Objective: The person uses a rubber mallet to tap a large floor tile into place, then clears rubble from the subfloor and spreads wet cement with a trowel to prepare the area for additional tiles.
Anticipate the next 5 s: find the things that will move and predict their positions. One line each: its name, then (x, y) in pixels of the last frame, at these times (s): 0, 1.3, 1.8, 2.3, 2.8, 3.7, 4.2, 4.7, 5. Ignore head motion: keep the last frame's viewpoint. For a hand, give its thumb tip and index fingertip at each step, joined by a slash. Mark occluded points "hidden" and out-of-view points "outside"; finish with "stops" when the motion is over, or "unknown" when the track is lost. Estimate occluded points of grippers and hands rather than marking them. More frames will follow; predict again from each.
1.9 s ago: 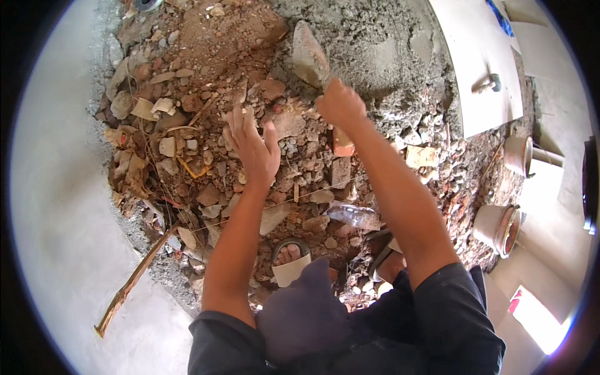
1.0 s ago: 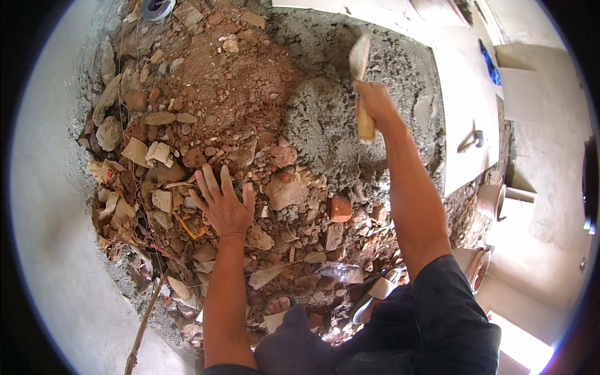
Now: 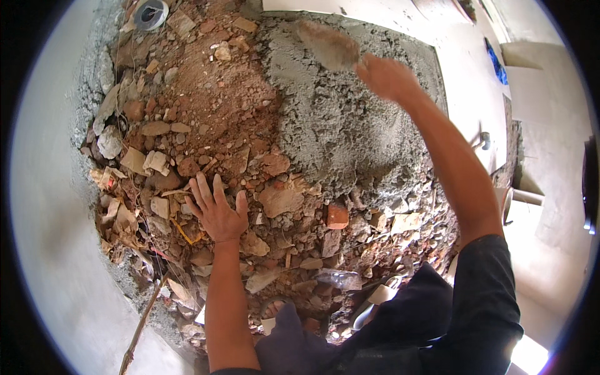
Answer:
steel trowel with wooden handle: (343, 54) (433, 64) (394, 156) (404, 182) (380, 191) (441, 275) outside outside outside
left hand: (240, 191)/(215, 175) (237, 193)/(210, 176) (229, 189)/(205, 173) (226, 185)/(201, 168) (224, 180)/(197, 163) (194, 260)/(166, 239) unknown
right hand: (363, 73)/(373, 78) (434, 83)/(440, 82) (405, 182)/(408, 180) (404, 214)/(407, 214) (381, 222)/(385, 217) (434, 302)/(431, 298) outside outside outside

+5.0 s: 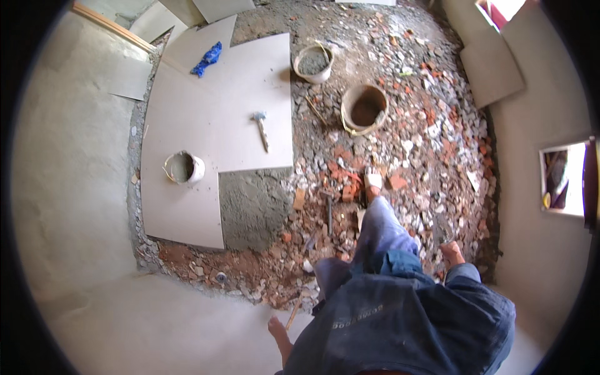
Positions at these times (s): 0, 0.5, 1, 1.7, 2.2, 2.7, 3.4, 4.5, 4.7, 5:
steel trowel with wooden handle: (442, 234) (438, 140) (441, 121) (389, 87) (361, 95) (395, 55) (435, 101) (328, 40) (311, 45) (304, 51)
empty beige bucket with rope handle: (364, 110) (364, 110) (364, 110) (364, 110) (362, 115) (382, 70) (361, 63) stops
left hand: (278, 318)/(276, 316) (307, 276)/(308, 281) (303, 233)/(302, 241) (304, 226)/(303, 239) (365, 226)/(357, 246) (360, 220)/(350, 234) (324, 183)/(320, 188) (383, 163)/(388, 177) (436, 127)/(444, 141) (466, 109)/(477, 121)
right hand: (441, 248)/(441, 247) (441, 159)/(447, 166) (439, 139)/(445, 146) (391, 93)/(400, 102) (366, 99)/(368, 104) (397, 61)/(398, 65) (436, 109)/(443, 114) (340, 51)/(341, 49) (322, 49)/(326, 51) (314, 55)/(318, 58)

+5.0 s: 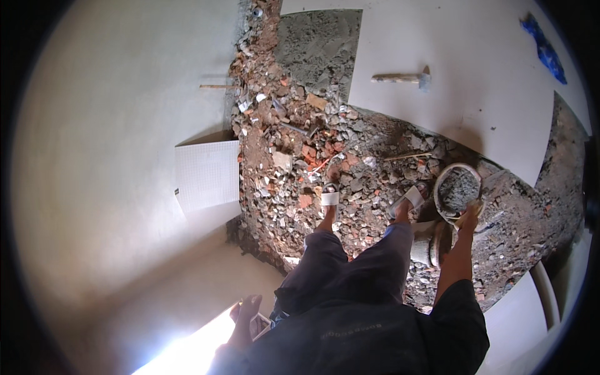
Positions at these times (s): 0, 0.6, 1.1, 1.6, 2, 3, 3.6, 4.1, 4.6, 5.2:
steel trowel with wooden handle: (487, 193) (468, 173) (304, 120) (229, 63) (284, 40) (320, 35) (311, 37) (262, 110) (232, 166) (271, 86)
orange-stained cement bucket: (458, 192) (441, 189) (278, 155) (230, 90) (258, 66) (293, 58) (285, 61) (231, 98) (236, 132) (242, 163)
left hand: (260, 297)/(256, 296) (277, 313)/(276, 312) (286, 171)/(291, 169) (211, 100)/(224, 105) (260, 63)/(271, 66) (318, 57)/(317, 60) (264, 60)/(275, 61) (220, 120)/(228, 113) (237, 162)/(239, 148) (241, 178)/(242, 179)
right hand: (472, 203)/(468, 204) (447, 194)/(451, 199) (296, 161)/(304, 162) (231, 88)/(236, 89) (284, 57)/(289, 57) (318, 57)/(322, 55) (308, 51)/(317, 51) (220, 91)/(218, 85) (245, 154)/(244, 152) (278, 90)/(276, 83)

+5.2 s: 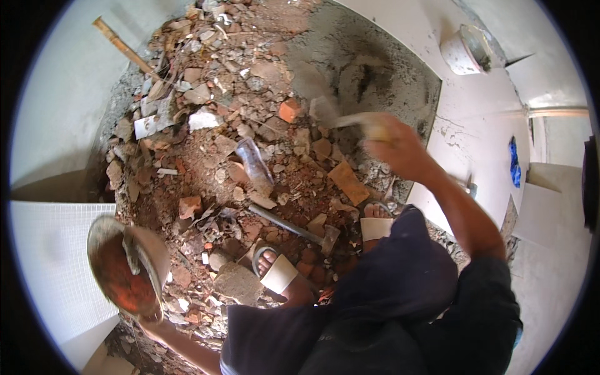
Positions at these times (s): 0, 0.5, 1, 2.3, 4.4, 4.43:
steel trowel with wooden handle: (336, 118) (378, 105) (284, 90) (420, 111) (344, 108) (341, 110)
orange-stained cement bucket: (128, 267) (140, 288) (142, 287) (144, 282) stops
left hand: (138, 310)/(136, 307) (149, 314)/(147, 313) (156, 321)/(153, 319) (344, 194)/(332, 187) (335, 161)/(335, 160) (335, 161)/(335, 160)
right hand: (370, 146)/(362, 121) (379, 140)/(384, 140) (315, 113)/(317, 100) (418, 142)/(422, 136) (363, 138)/(366, 133) (362, 143)/(365, 137)

